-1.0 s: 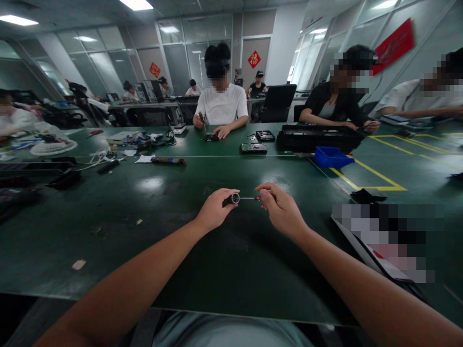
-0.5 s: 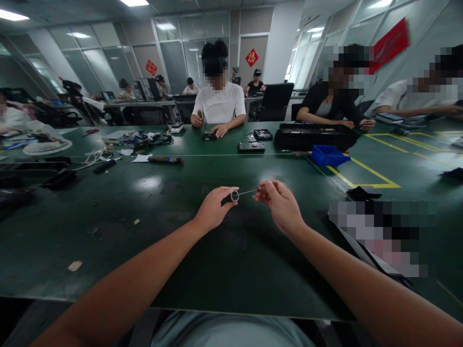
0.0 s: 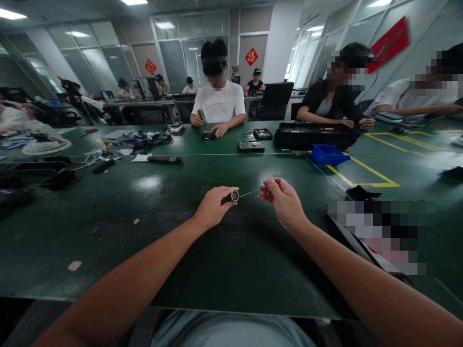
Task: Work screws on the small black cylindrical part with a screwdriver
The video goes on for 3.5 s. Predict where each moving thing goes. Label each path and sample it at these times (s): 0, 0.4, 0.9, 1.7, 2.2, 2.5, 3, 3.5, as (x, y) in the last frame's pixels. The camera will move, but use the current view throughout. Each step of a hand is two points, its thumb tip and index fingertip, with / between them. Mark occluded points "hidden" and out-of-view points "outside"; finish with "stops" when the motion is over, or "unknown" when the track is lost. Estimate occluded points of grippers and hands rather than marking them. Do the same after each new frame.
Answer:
black cylindrical part with silver rim: (231, 197) (231, 198) (232, 199) (232, 201) (231, 199) (225, 189) (232, 201) (236, 205)
left hand: (235, 202)/(239, 189) (236, 203)/(240, 190) (236, 204)/(240, 191) (236, 206)/(240, 193) (236, 205)/(240, 191) (231, 192)/(231, 180) (238, 201)/(239, 198) (244, 207)/(240, 205)
right hand: (267, 178)/(265, 184) (260, 186)/(258, 188) (268, 183)/(265, 186) (264, 185)/(262, 188) stops

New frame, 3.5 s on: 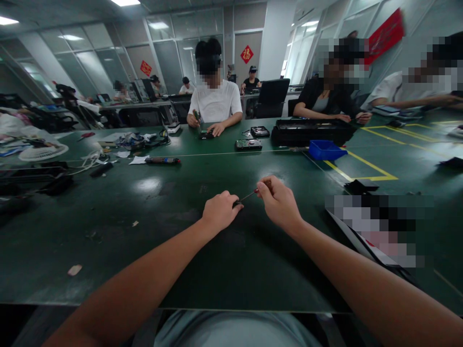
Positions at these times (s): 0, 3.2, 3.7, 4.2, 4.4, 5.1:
black cylindrical part with silver rim: hidden hidden hidden hidden (104, 194) (235, 196)

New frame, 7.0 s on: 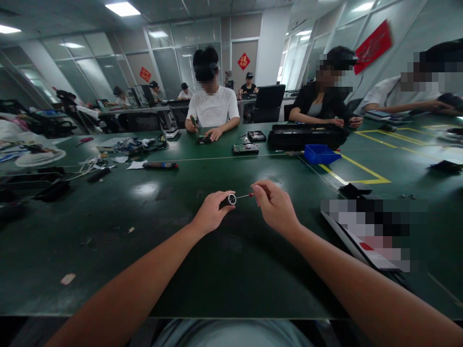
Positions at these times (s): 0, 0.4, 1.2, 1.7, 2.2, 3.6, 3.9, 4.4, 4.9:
small red-handled screwdriver: (250, 195) (251, 191) (254, 190) (249, 194) (251, 194) (253, 192) (255, 193) (257, 189) (258, 189)
black cylindrical part with silver rim: (228, 200) (228, 200) (231, 202) (230, 202) (229, 200) (230, 202) (229, 202) (223, 190) (229, 196)
left hand: (234, 205)/(236, 193) (234, 205)/(236, 193) (237, 208)/(239, 195) (235, 207)/(238, 195) (234, 205)/(236, 193) (234, 208)/(237, 195) (234, 208)/(237, 195) (230, 194)/(230, 185) (237, 199)/(236, 197)
right hand: (255, 188)/(251, 190) (257, 185)/(254, 183) (260, 181)/(257, 187) (252, 188)/(255, 193) (257, 186)/(254, 186) (262, 183)/(258, 188) (261, 183)/(259, 189) (263, 181)/(261, 187) (264, 181)/(261, 186)

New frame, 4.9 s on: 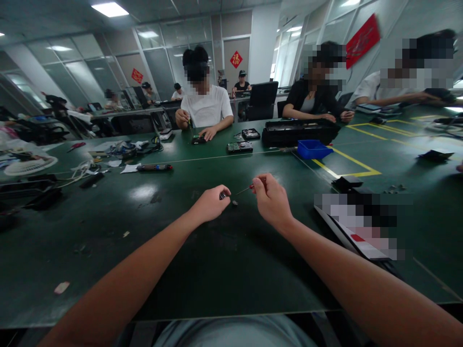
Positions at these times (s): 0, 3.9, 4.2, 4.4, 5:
black cylindrical part with silver rim: hidden hidden (31, 216) (76, 199) (220, 202)
right hand: (256, 179)/(253, 184) (252, 181)/(250, 186) (251, 181)/(249, 186) (251, 181)/(249, 186) (248, 185)/(247, 187)

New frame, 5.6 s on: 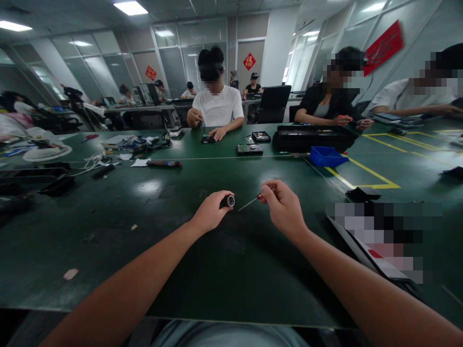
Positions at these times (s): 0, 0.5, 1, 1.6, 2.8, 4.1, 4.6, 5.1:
right hand: (262, 186)/(260, 190) (260, 189)/(257, 189) (260, 188)/(257, 189) (252, 194)/(262, 203) (257, 194)/(252, 190) (266, 183)/(261, 189) (262, 185)/(258, 189) (255, 191)/(255, 197)

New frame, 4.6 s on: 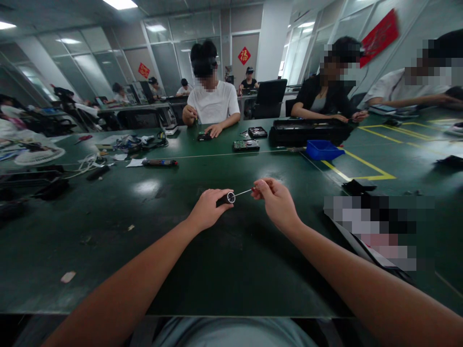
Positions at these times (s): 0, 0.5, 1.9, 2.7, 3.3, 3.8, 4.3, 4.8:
black cylindrical part with silver rim: (226, 199) (226, 199) (229, 202) (228, 201) (228, 202) (227, 201) (213, 188) (234, 199)
left hand: (232, 205)/(234, 192) (231, 205)/(234, 193) (232, 207)/(237, 194) (232, 207)/(235, 195) (232, 208)/(235, 196) (231, 206)/(233, 193) (219, 183)/(221, 183) (240, 204)/(239, 197)
right hand: (257, 180)/(253, 185) (250, 187)/(251, 193) (264, 178)/(262, 185) (261, 180)/(257, 186) (258, 183)/(255, 187) stops

